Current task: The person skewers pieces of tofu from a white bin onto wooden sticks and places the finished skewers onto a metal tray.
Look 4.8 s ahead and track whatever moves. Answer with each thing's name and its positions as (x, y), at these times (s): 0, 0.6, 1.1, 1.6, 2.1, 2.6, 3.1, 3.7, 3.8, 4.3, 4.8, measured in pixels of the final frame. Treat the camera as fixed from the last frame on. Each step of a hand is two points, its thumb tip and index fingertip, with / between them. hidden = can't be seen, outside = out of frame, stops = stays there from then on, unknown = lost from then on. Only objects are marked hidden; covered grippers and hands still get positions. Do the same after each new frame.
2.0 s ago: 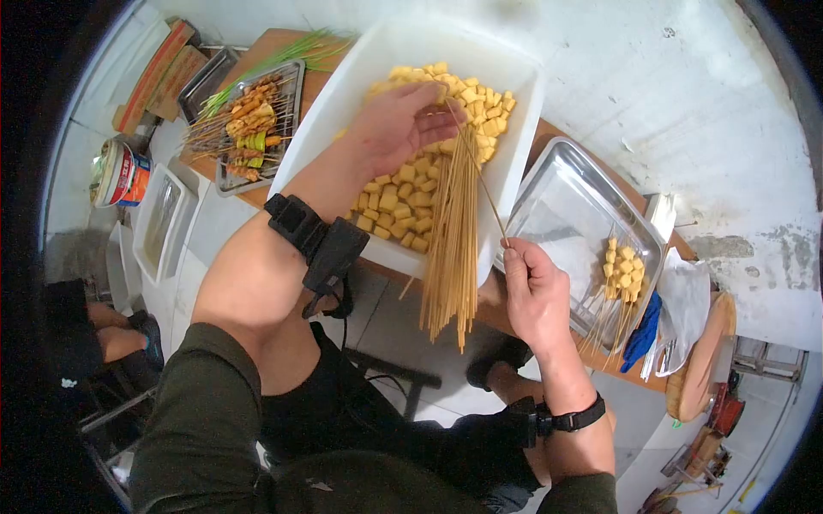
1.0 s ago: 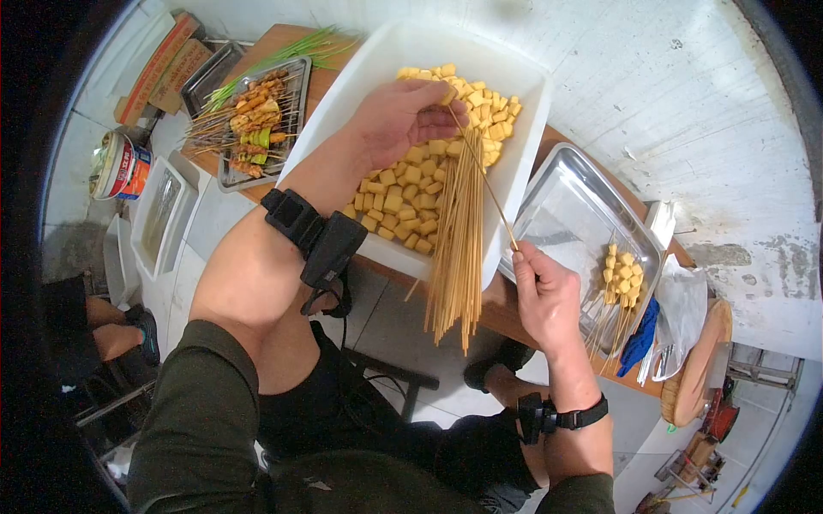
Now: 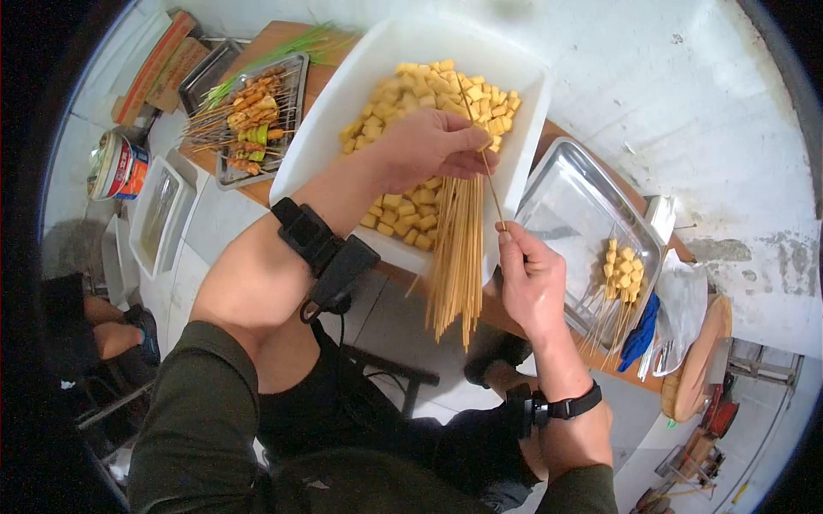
wooden skewer: (486, 164) (502, 161) (497, 163) (488, 172) (484, 171) (483, 171) (482, 173) (482, 157) (483, 156) (486, 156) (499, 161)
yellow tofu cube: (480, 139) (493, 138) (490, 143) (480, 149) (473, 151) (473, 153) (473, 154) (474, 133) (475, 132) (483, 144) (495, 151)
yellow tofu cube: hidden hidden (444, 115) (443, 86) (432, 79) (437, 82) (450, 98) (466, 111) (468, 110) (474, 122) (487, 129)
left hand: (485, 127)/(489, 148) (405, 180)/(410, 163) (450, 117)/(445, 132) (438, 79)/(447, 86) (425, 69)/(441, 78) (429, 71)/(445, 83) (448, 87)/(460, 103) (467, 104)/(477, 118) (469, 102)/(477, 118) (477, 114)/(481, 131) (430, 180)/(431, 167)
right hand: (507, 239)/(503, 229) (525, 237)/(522, 228) (522, 242)/(520, 233) (516, 247)/(513, 236) (515, 247)/(512, 234) (514, 248)/(513, 236) (510, 244)/(507, 235) (506, 236)/(500, 227) (505, 235)/(499, 227) (509, 227)/(502, 221) (520, 233)/(515, 227)

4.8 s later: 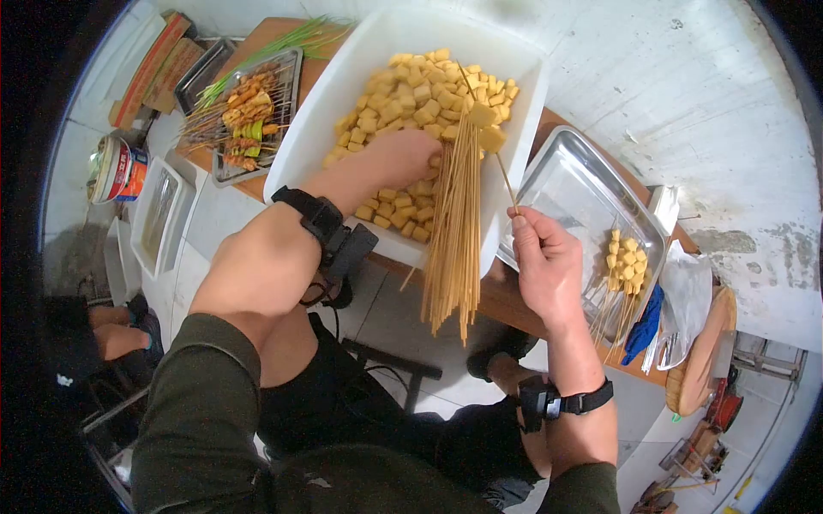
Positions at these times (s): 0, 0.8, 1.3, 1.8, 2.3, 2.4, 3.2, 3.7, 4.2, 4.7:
wooden skewer: (495, 149) (496, 159) (483, 159) (485, 159) (478, 164) (478, 162) (475, 163) (476, 165) (475, 154) (476, 154)
yellow tofu cube: (491, 139) (492, 147) (478, 149) (479, 149) (473, 155) (473, 155) (471, 155) (470, 155) (470, 142) (472, 143)
yellow tofu cube: (482, 117) (482, 127) (469, 129) (470, 128) (463, 134) (463, 133) (459, 134) (460, 132) (462, 117) (464, 117)
yellow tofu cube: hidden (442, 101) (435, 80) (434, 80) (430, 72) (432, 71) (425, 64) (434, 72) (455, 89) (457, 92)
left hand: (427, 171)/(428, 158) (437, 104)/(439, 110) (429, 73)/(440, 75) (433, 72)/(444, 80) (421, 62)/(434, 68) (422, 63)/(434, 69) (418, 57)/(434, 66) (426, 61)/(444, 71) (448, 79)/(467, 97) (456, 84)/(473, 105)
right hand: (518, 223)/(513, 217) (519, 231)/(514, 224) (510, 232)/(507, 224) (513, 232)/(510, 224) (508, 235)/(504, 228) (508, 235)/(505, 228) (507, 234)/(503, 224) (501, 234)/(497, 225) (498, 228)/(493, 219) (495, 225)/(486, 219)

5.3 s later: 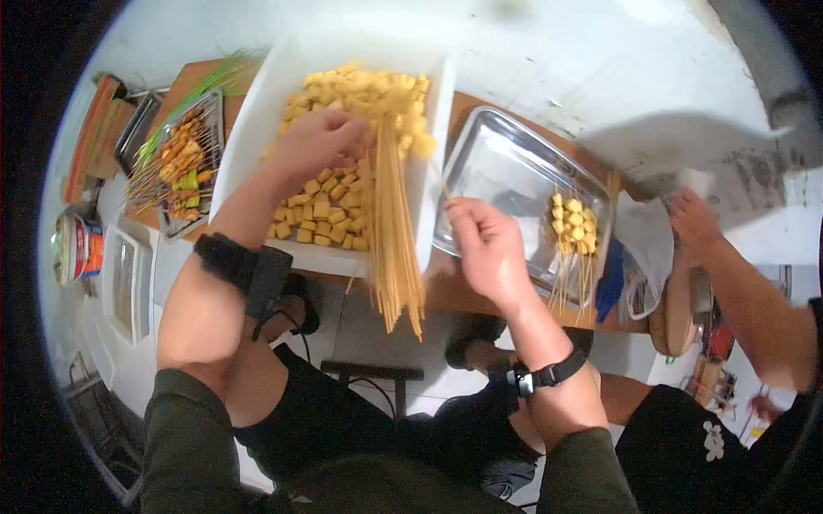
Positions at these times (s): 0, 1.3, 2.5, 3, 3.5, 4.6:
wooden skewer: (428, 153) (529, 233) stops
yellow tofu cube: (423, 145) (527, 226) stops
yellow tofu cube: (413, 123) (523, 213) stops
yellow tofu cube: (400, 100) (517, 199) stops
wooden skewer: hidden hidden (518, 175) (515, 176) (515, 178) (438, 193)
left hand: (366, 130)/(364, 134) (374, 180)/(363, 183) (334, 221)/(337, 210) (345, 226)/(341, 216) (342, 234)/(344, 221) (348, 98)/(356, 105)
right hand: (458, 213)/(451, 213) (434, 187)/(434, 176) (504, 174)/(495, 172) (501, 179)/(493, 178) (500, 181)/(493, 180) (439, 219)/(436, 210)

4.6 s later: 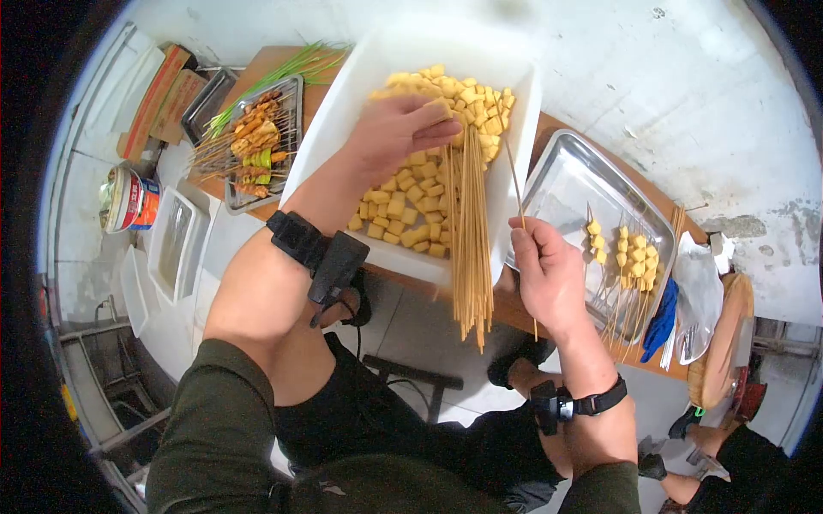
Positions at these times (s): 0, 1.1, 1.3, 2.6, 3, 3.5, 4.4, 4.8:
wooden skewer: (521, 212) (502, 206) (500, 205) (499, 200) (499, 199) (496, 198) (528, 185) (535, 198)
yellow tofu cube: (442, 108) (454, 97) (451, 88) (447, 91) (452, 94) (461, 102) (517, 148) (524, 163)
left hand: (441, 105)/(447, 112) (447, 90)/(460, 95) (444, 88)/(458, 95) (438, 81)/(456, 87) (443, 81)/(459, 89) (453, 90)/(469, 99) (447, 177)/(435, 174) (432, 244)/(429, 226)
right hand: (519, 237)/(516, 227) (508, 240)/(508, 229) (507, 240)/(507, 229) (507, 233)/(503, 221) (507, 228)/(504, 216) (502, 225)/(499, 216) (525, 203)/(520, 205) (533, 216)/(530, 216)

